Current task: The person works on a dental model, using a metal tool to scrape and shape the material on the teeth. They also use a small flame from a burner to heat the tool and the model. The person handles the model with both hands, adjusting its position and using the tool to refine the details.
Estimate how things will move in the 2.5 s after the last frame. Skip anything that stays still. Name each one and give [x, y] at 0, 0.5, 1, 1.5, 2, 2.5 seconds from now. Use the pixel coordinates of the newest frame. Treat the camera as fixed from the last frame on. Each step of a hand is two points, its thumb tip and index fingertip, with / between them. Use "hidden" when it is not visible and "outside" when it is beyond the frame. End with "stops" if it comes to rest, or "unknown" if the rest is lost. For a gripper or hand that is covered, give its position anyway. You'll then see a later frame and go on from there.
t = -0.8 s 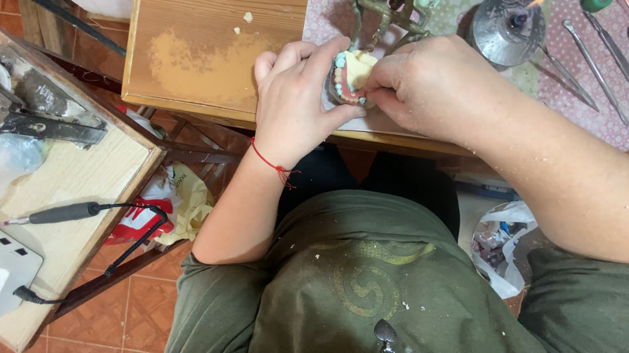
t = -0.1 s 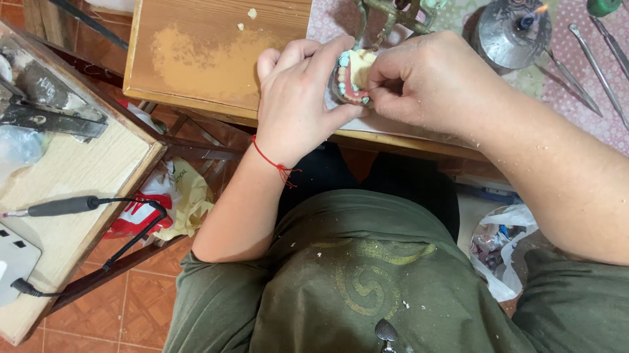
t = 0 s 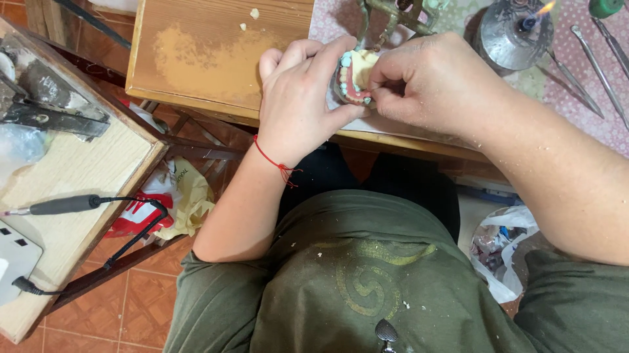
dental model with pink wax and teeth: [360, 76] [359, 77] [359, 78] [361, 79] [365, 78] [377, 81]
left hand: [361, 113]/[351, 45] [368, 116]/[348, 46] [364, 116]/[348, 47] [364, 119]/[349, 49] [366, 118]/[351, 40] outside
right hand: [381, 92]/[381, 94] [384, 92]/[374, 89] [377, 99]/[368, 91] [410, 89]/[402, 90] unknown

